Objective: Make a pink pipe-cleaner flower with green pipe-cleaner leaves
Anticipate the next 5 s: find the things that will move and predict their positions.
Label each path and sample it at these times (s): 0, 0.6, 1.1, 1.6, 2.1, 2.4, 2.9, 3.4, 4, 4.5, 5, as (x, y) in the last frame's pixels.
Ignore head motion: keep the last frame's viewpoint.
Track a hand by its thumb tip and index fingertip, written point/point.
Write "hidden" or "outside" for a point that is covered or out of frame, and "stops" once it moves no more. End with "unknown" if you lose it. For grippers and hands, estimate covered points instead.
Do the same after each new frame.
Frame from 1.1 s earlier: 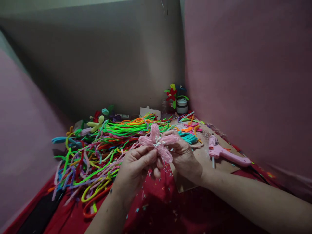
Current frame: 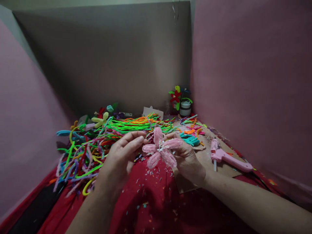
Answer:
pink pipe-cleaner flower: (160, 150) (161, 154) (164, 152) (162, 149) (165, 141) (169, 137) (166, 137) (164, 138) stops
left hand: (146, 139)/(148, 135) (163, 146)/(163, 136) (166, 144)/(162, 135) (152, 133)/(151, 125) (148, 140)/(147, 138) (168, 152)/(168, 145) (161, 151)/(165, 152) (161, 149)/(162, 152) (162, 154)/(163, 153) (162, 150)/(160, 159) (162, 152)/(164, 153)
right hand: (163, 152)/(161, 151) (162, 158)/(160, 158) (165, 154)/(163, 155) (164, 151)/(163, 152) (165, 149)/(166, 146) (167, 143)/(167, 145) (162, 147)/(159, 141) (162, 147)/(158, 146) (164, 147)/(160, 145) (162, 150)/(164, 151) (163, 153)/(160, 153)

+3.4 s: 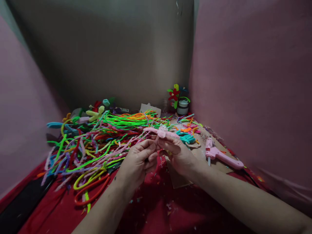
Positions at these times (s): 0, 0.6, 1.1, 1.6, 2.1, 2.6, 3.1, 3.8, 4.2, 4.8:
pink pipe-cleaner flower: (161, 133) (161, 135) (160, 135) (161, 135) (160, 136) (161, 137) (162, 138) (158, 139) (160, 139) (158, 141)
left hand: (158, 144)/(159, 147) (158, 149)/(160, 148) (159, 146)/(157, 154) (159, 147)/(160, 149) (161, 151)/(161, 156) (159, 154)/(158, 163) (153, 142)/(154, 144) (160, 154)/(162, 149) (161, 153)/(162, 143) (150, 151)/(146, 148)
right hand: (159, 141)/(155, 140) (161, 142)/(157, 140) (159, 145)/(160, 146) (159, 148)/(157, 148) (163, 145)/(156, 145) (160, 148)/(161, 152) (165, 144)/(163, 146) (161, 148)/(159, 147) (162, 147)/(159, 144) (161, 146)/(158, 143)

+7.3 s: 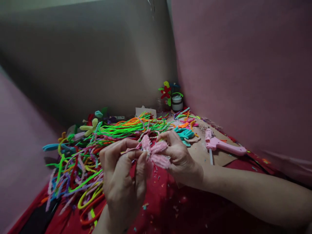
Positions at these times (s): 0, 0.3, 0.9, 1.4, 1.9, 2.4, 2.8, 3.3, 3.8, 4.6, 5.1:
pink pipe-cleaner flower: (150, 151) (154, 142) (159, 138) (156, 140) (155, 152) (144, 155) (141, 147) (146, 139) (140, 141) (144, 141) (146, 141)
left hand: (143, 156)/(143, 155) (127, 152)/(122, 144) (158, 155)/(157, 146) (156, 153)/(155, 158) (152, 155)/(151, 155) (128, 147)/(128, 162) (119, 142)/(128, 149) (144, 153)/(148, 152) (143, 151)/(143, 161) (148, 158)/(148, 164) (149, 157)/(147, 164)
right hand: (154, 155)/(149, 154) (155, 148)/(155, 146) (157, 147)/(160, 151) (155, 153)/(154, 148) (158, 157)/(154, 158) (146, 160)/(145, 160) (140, 153)/(138, 151) (142, 146)/(139, 142) (138, 153)/(136, 150) (141, 151)/(143, 149) (145, 151)/(144, 149)

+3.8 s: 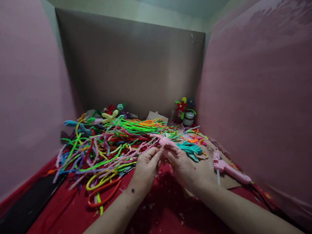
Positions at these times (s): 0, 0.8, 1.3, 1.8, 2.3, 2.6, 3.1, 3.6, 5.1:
pink pipe-cleaner flower: (164, 141) (166, 142) (168, 143) (170, 144) stops
left hand: (164, 151)/(163, 160) (166, 159)/(164, 164) (168, 158)/(163, 164) (171, 159)/(167, 164) (166, 163)/(167, 160) (167, 158)/(162, 166) (170, 156)/(168, 162) (168, 159)/(165, 166) (167, 156)/(168, 164)
right hand: (163, 151)/(159, 148) (164, 151)/(164, 150) (170, 151)/(167, 149) (171, 153)/(169, 151) (173, 153)/(170, 152) (173, 154)/(168, 153) (171, 154)/(167, 148) (171, 152)/(167, 151) (171, 153)/(169, 150)

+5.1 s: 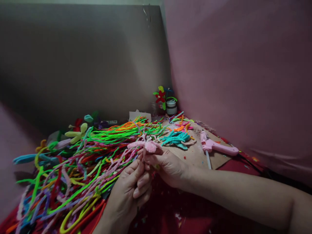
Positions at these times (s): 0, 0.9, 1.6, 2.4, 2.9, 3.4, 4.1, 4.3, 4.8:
right hand: (145, 160)/(145, 155) (147, 161)/(148, 154) (147, 159)/(146, 159) (148, 159)/(147, 157) (145, 160)/(140, 158) (145, 163)/(150, 168) (146, 159)/(149, 163) (145, 159)/(147, 162) (145, 157)/(145, 164)

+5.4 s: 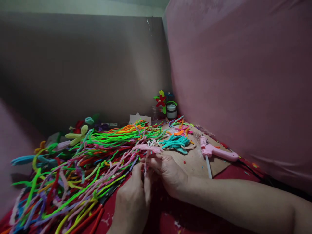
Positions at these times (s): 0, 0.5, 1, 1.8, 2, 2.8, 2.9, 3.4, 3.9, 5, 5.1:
left hand: (150, 173)/(149, 173) (145, 176)/(150, 175) (147, 169)/(147, 176) (143, 168)/(147, 167) (145, 169)/(149, 164) (150, 169)/(148, 179) (151, 169)/(150, 177) (147, 169)/(147, 180) (149, 171)/(148, 175) stops
right hand: (146, 159)/(144, 165) (144, 162)/(146, 168) (143, 165)/(139, 165) (143, 166)/(137, 160) (144, 166)/(139, 160) (146, 163)/(145, 162) (146, 162)/(146, 162) (146, 162)/(145, 164) (144, 164)/(141, 159) (146, 166)/(146, 156) (146, 166)/(146, 156)

